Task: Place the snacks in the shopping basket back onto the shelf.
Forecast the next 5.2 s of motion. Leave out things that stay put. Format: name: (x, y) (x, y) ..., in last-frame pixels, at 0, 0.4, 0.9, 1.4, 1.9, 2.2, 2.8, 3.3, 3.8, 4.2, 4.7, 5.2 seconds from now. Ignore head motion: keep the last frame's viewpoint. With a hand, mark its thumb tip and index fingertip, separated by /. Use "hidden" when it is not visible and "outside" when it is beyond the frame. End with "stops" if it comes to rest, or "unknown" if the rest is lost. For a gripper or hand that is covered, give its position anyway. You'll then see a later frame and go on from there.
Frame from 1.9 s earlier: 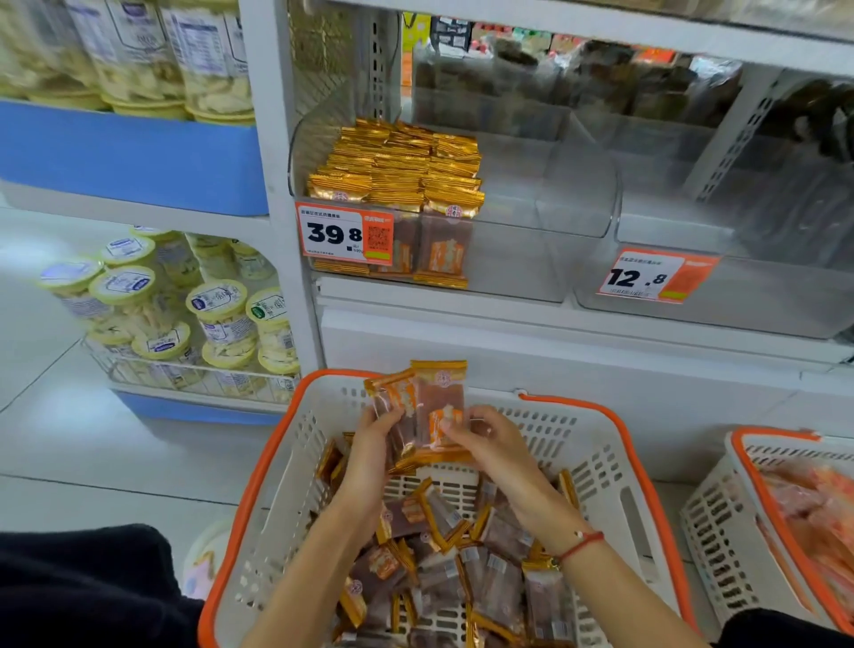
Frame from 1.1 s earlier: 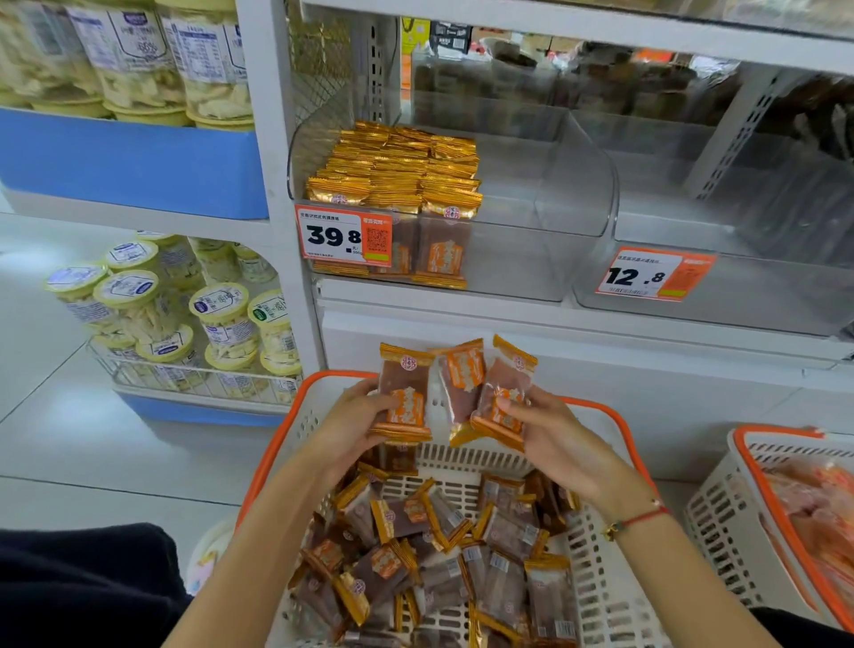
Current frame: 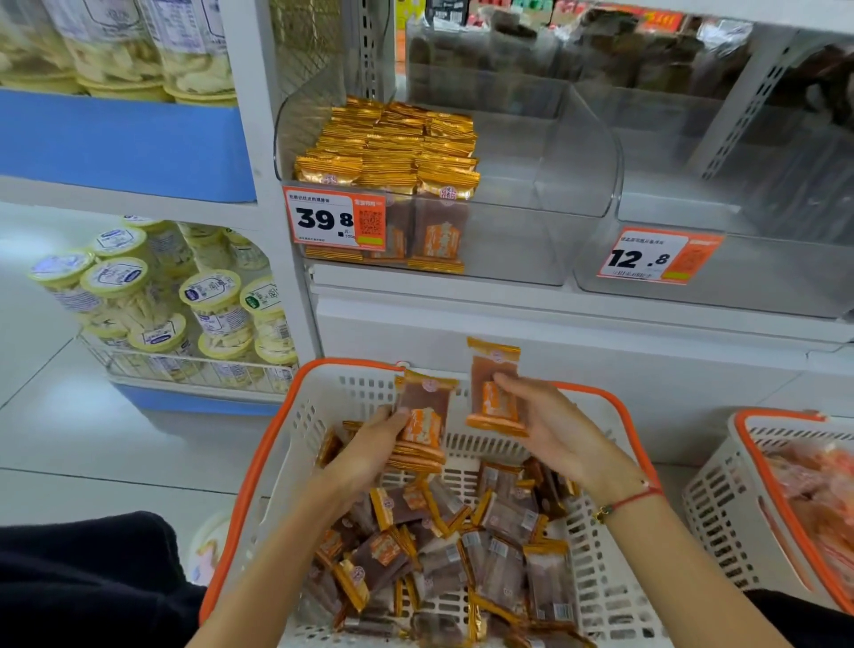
stack of gold-edged brown snack packets: (424, 418) (437, 377) (502, 201) (504, 174) (486, 183) (484, 186) (488, 171) (489, 154) stops
stack of gold-edged brown snack packets: hidden hidden hidden hidden hidden hidden hidden hidden hidden (421, 466) (452, 455) (394, 455)
left hand: (409, 407)/(417, 411) (419, 363)/(426, 348) (462, 135)/(470, 105) (444, 144)/(451, 133) (455, 151)/(453, 138) (451, 149)/(450, 139) (446, 149)/(437, 136) (416, 397)/(425, 393) (404, 520)/(408, 484) (421, 482)/(407, 453) (435, 485)/(432, 420) (383, 433)/(370, 440)
right hand: (488, 377)/(470, 374) (437, 373)/(457, 362) (507, 154)/(505, 131) (495, 136)/(494, 130) (483, 160)/(498, 148) (483, 166)/(495, 152) (478, 163)/(476, 149) (497, 467)/(495, 467) (505, 536)/(494, 491) (502, 458)/(489, 464) (462, 440)/(451, 431) (436, 448)/(424, 440)

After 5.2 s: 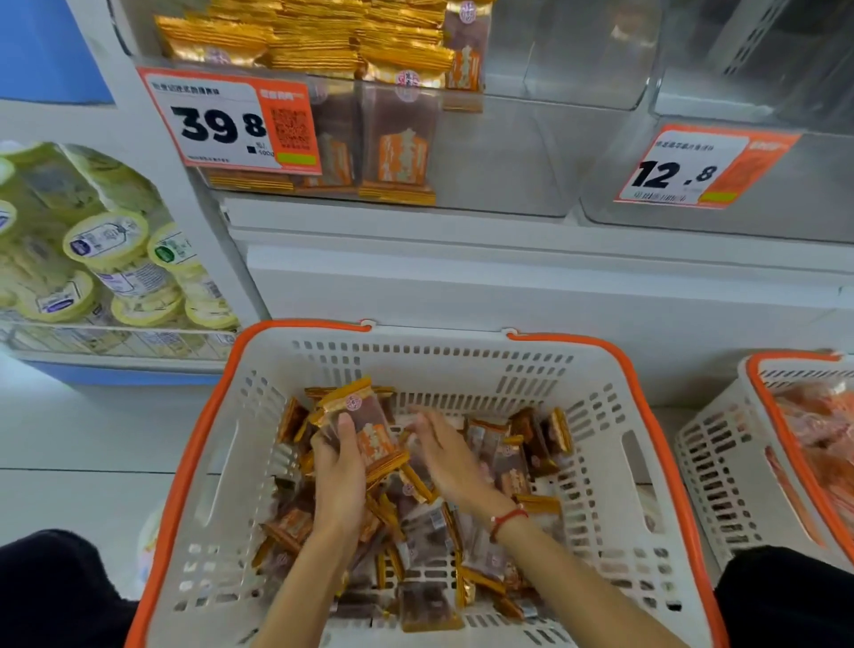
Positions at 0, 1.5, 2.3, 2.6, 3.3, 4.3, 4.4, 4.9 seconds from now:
stack of gold-edged brown snack packets: (363, 430) (453, 385) outside (484, 17) (468, 66) (471, 59) stops
left hand: (347, 408)/(336, 412) (409, 354)/(421, 345) outside (385, 12)/(403, 22) (386, 42)/(389, 72) (372, 472)/(387, 438) (396, 509)/(388, 479) (395, 495)/(391, 481)
right hand: (413, 418)/(399, 408) (456, 383)/(448, 350) outside (465, 35)/(466, 25) (462, 68)/(494, 6) (471, 488)/(466, 463) (470, 536)/(474, 482) (475, 457)/(468, 452)

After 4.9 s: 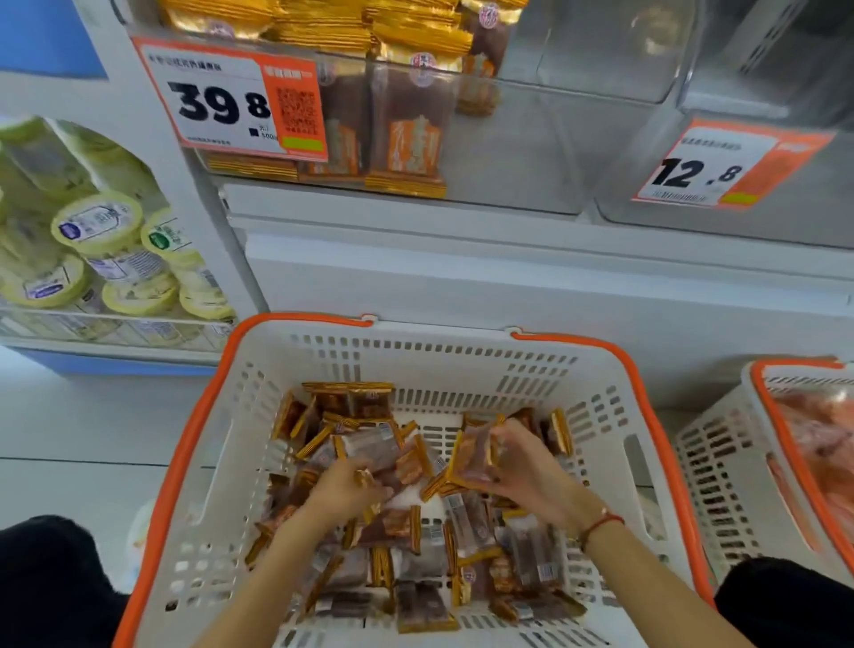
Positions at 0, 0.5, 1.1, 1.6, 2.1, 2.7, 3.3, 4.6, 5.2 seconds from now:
stack of gold-edged brown snack packets: (398, 470) (369, 392) (363, 426) (339, 396) (372, 403) (444, 299) outside (481, 69) (482, 76)
left hand: (393, 494)/(389, 479) (366, 359)/(376, 363) (362, 397)/(382, 399) (317, 382)/(326, 373) (369, 379)/(349, 384) (444, 277)/(439, 260) (414, 21)/(407, 53) (415, 7)/(408, 41) (386, 343)/(396, 336)
right hand: (475, 457)/(469, 452) (472, 439)/(450, 414) (407, 402)/(397, 400) (411, 499)/(427, 470) (391, 411)/(387, 380) (437, 330)/(433, 291) outside (463, 82)/(478, 2) (495, 414)/(480, 415)

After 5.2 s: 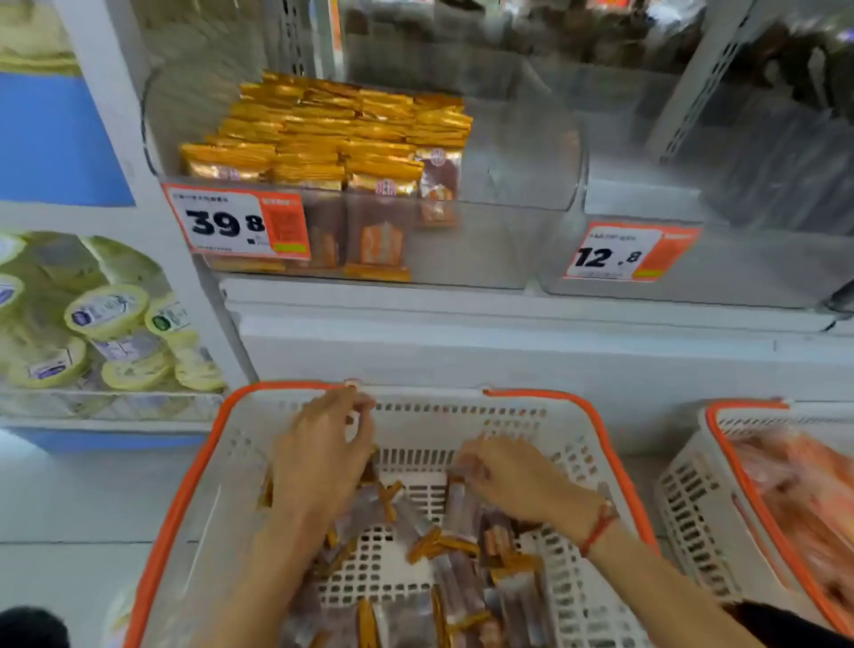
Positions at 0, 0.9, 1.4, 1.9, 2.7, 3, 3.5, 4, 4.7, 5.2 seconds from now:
stack of gold-edged brown snack packets: hidden (436, 479) (388, 517) (368, 491) (349, 442) (391, 489) (349, 489) (374, 488) (409, 341) (497, 35)
left hand: (365, 408)/(374, 400) (388, 461)/(413, 495) (390, 519)/(380, 507) (371, 496)/(367, 488) (356, 459)/(358, 432) (382, 457)/(400, 459) (338, 477)/(347, 474) (366, 478)/(366, 467) (406, 333)/(418, 306) (414, 144)/(401, 84)
right hand: (470, 470)/(456, 472) (452, 470)/(435, 474) (449, 547)/(456, 554) (438, 521)/(443, 528) (433, 477)/(434, 491) (396, 482)/(401, 461) outside (440, 551)/(441, 554) (411, 349)/(443, 240) (486, 78)/outside

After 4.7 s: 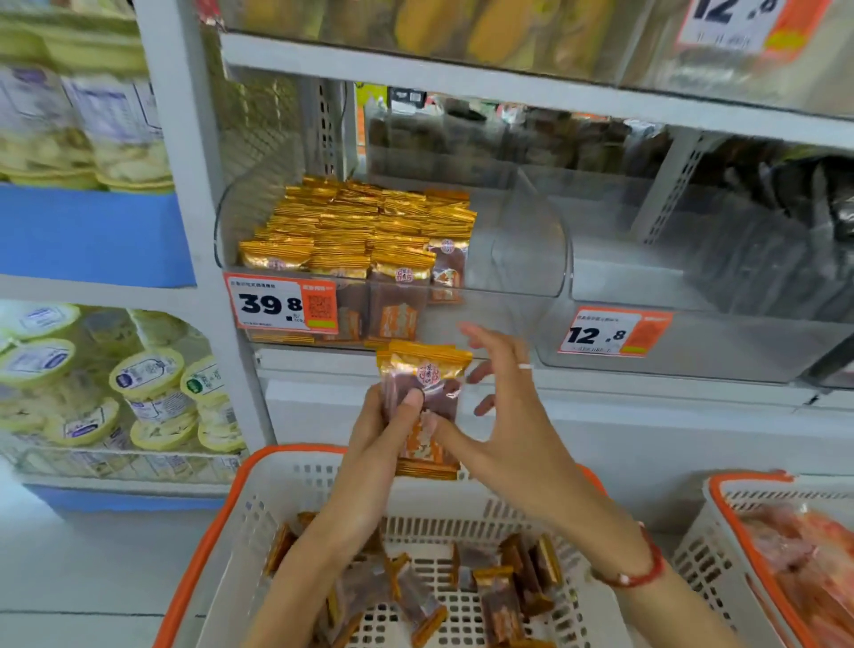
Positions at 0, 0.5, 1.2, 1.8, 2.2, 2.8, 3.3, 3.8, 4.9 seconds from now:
stack of gold-edged brown snack packets: (423, 408) (494, 177) (453, 272) (452, 290) stops
stack of gold-edged brown snack packets: hidden hidden hidden hidden hidden hidden (403, 527) (384, 533) (382, 553)
left hand: (421, 401)/(431, 377) (429, 244)/(419, 197) (414, 256)/(406, 225) (401, 252)/(408, 228) (352, 491)/(365, 481) (362, 592)/(371, 551) (397, 549)/(391, 526) (388, 502)/(405, 524) (367, 518)/(360, 508)
right hand: (425, 415)/(453, 323) (486, 202)/(494, 114) (453, 282)/(448, 234) (465, 273)/(465, 230) (492, 502)/(479, 494) (505, 615)/(503, 554) (480, 520)/(470, 508) (441, 543)/(437, 508) (463, 533)/(469, 529)

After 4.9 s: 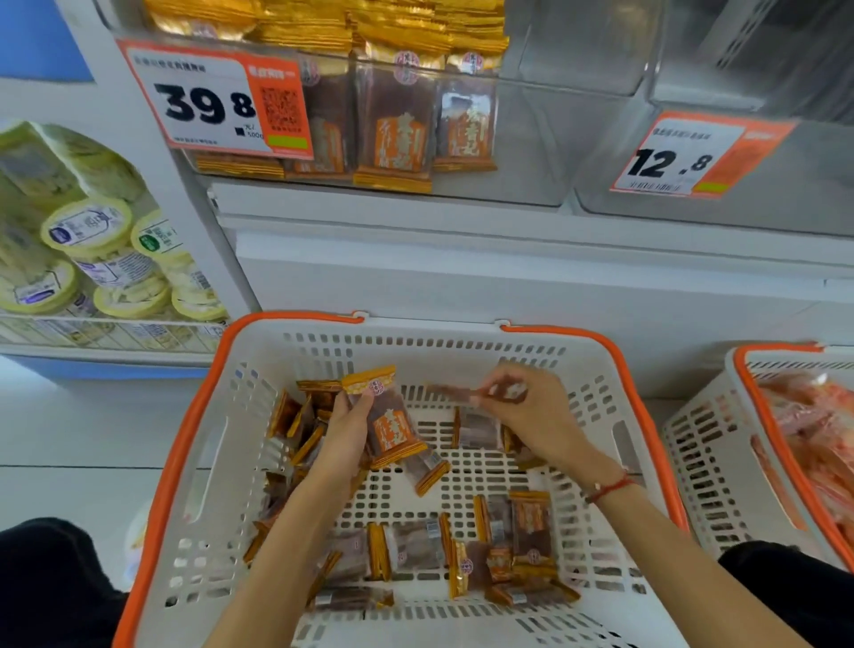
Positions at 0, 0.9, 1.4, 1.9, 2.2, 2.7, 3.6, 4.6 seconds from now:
stack of gold-edged brown snack packets: (386, 418) (382, 450) (390, 389) (421, 359) (432, 239) (517, 24) (465, 161) (487, 120)
gold-edged brown snack packet: (423, 466) (423, 466) (423, 466) (423, 466) (423, 466) hidden hidden (408, 448)
left hand: (369, 386)/(361, 377) (397, 404)/(412, 427) (392, 346)/(400, 365) (416, 304)/(431, 316) (405, 170)/(398, 130) outside (397, 49)/(398, 47) (359, 437)/(354, 453)
right hand: (472, 401)/(479, 396) (456, 432)/(447, 429) (434, 383)/(415, 390) (419, 320)/(424, 284) (423, 229)/(439, 139) (519, 3)/outside (462, 53)/(451, 13) (420, 463)/(413, 436)

